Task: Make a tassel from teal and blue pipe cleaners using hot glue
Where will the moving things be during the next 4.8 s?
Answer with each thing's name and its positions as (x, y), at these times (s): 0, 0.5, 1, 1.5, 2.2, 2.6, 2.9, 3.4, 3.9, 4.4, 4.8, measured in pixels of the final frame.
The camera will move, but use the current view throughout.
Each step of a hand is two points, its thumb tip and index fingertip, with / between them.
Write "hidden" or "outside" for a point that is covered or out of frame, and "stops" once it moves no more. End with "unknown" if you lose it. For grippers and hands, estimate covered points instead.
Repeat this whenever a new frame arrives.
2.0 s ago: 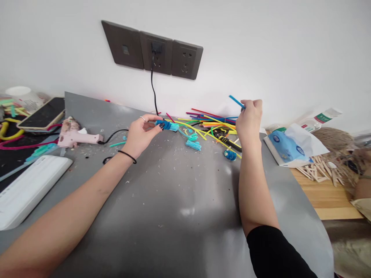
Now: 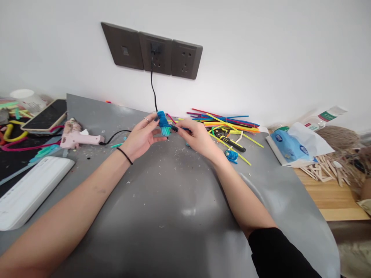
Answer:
left hand: (163, 118)/(163, 116) (167, 122)/(167, 118) (170, 128)/(170, 119) (166, 127)/(170, 120) (167, 126)/(169, 119) (168, 124)/(168, 119) (168, 125)/(168, 120) (167, 127)/(167, 119) (166, 130)/(165, 122) (154, 114)/(165, 118) (160, 118)/(162, 123)

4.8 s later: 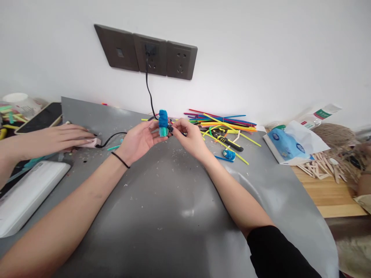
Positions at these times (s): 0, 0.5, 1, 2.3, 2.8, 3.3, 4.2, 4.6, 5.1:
teal pipe cleaner bundle wrapped in blue: (163, 123) (163, 125) (163, 133) (160, 142) (156, 147) stops
blue pipe cleaner: (183, 133) (182, 135) (182, 138) (218, 156) (217, 157) (181, 150) stops
left hand: (156, 119)/(159, 125) (158, 118)/(165, 122) (155, 119)/(164, 126) (153, 112)/(149, 128) (156, 117)/(152, 123) (161, 119)/(161, 126) (175, 130)/(171, 139) (163, 121)/(160, 126) (156, 115)/(155, 125)
right hand: (170, 127)/(173, 131) (169, 129)/(172, 133) (171, 134)/(172, 137) (170, 140)/(172, 143) (166, 140)/(168, 142) (170, 131)/(166, 130) (178, 128)/(178, 131) (180, 125)/(179, 126) (180, 119)/(178, 124)

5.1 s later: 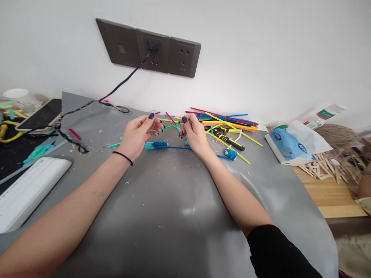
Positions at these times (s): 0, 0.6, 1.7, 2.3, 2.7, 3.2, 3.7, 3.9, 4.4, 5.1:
teal pipe cleaner bundle wrapped in blue: (157, 145) (157, 145) (160, 144) (159, 140) (161, 139) (165, 134) (160, 131) (160, 130) (162, 132) (164, 131)
blue pipe cleaner: (187, 148) (187, 148) (187, 148) (172, 144) (172, 139) (176, 130) (176, 131) (177, 135) (180, 134) (181, 134)
left hand: (158, 112)/(156, 123) (158, 116)/(156, 129) (169, 148)/(168, 142) (160, 143)/(165, 136) (164, 140)/(170, 133) (164, 126)/(167, 123) (163, 122)/(161, 123) (163, 120)/(161, 118) (164, 122)/(165, 119) (168, 129)/(168, 117)
right hand: (182, 117)/(180, 122) (183, 117)/(188, 128) (178, 128)/(174, 125) (170, 142)/(166, 143) (172, 137)/(170, 140) (176, 130)/(168, 127) (169, 128)/(171, 137) (166, 131)/(174, 142) (167, 129)/(177, 140) (170, 130)/(178, 140)

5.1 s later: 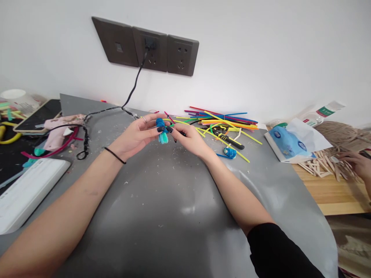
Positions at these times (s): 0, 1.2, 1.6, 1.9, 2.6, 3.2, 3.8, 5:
teal pipe cleaner bundle wrapped in blue: (162, 130) (162, 126) (161, 127) (162, 128) (166, 126) (168, 121) stops
blue pipe cleaner: (180, 133) (181, 143) (182, 150) (186, 156) (185, 154) (187, 152) (185, 132) (184, 133)
left hand: (167, 128)/(166, 116) (163, 124)/(163, 112) (163, 124)/(163, 111) (162, 125)/(163, 109) (167, 128)/(166, 105) (168, 126)/(156, 113) (167, 124)/(168, 126) (169, 124)/(166, 123)
right hand: (169, 129)/(177, 139) (167, 125)/(173, 135) (164, 127)/(165, 139) (165, 127)/(166, 137) (163, 124)/(167, 130) (167, 118)/(171, 127) (170, 122)/(172, 123) (171, 124)/(168, 124)

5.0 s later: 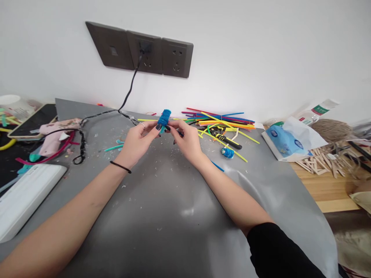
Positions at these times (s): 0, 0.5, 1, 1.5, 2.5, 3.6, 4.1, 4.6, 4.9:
blue pipe cleaner: (181, 134) (178, 136) (175, 136) (175, 140) (179, 144) (173, 135) (174, 132) stops
left hand: (166, 126)/(163, 125) (161, 122)/(156, 128) (163, 124)/(159, 127) (160, 121)/(157, 126) (164, 126)/(161, 130) (162, 125)/(161, 130) (163, 124)/(163, 131) (160, 123)/(160, 130) (164, 122)/(164, 130)
right hand: (168, 126)/(165, 127) (164, 129)/(164, 131) (160, 127)/(168, 131) (161, 130)/(163, 130) (165, 130)/(168, 131) (163, 128)/(161, 125) (165, 127)/(165, 121) (163, 127)/(170, 126) (162, 127)/(167, 128)

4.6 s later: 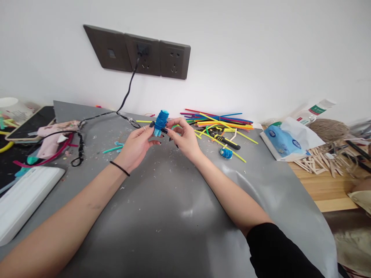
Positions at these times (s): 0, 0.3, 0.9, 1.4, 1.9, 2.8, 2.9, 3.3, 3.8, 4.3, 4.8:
blue pipe cleaner: (173, 132) (172, 132) (172, 133) (172, 133) (171, 133) (167, 132) (166, 132) (165, 133) stops
left hand: (159, 124)/(159, 131) (162, 124)/(162, 131) (164, 128)/(160, 124) (162, 123)/(158, 128) (162, 124)/(160, 130) (159, 123)/(162, 130) (159, 123)/(161, 130) (162, 124)/(163, 131) stops
right hand: (162, 128)/(168, 127) (160, 128)/(166, 129) (163, 131)/(161, 130) (163, 131)/(162, 130) (164, 130)/(164, 129) (165, 127)/(167, 126) (164, 128)/(166, 125) (160, 129)/(163, 126) (162, 129)/(162, 127) (159, 130)/(166, 128) (158, 129)/(167, 128)

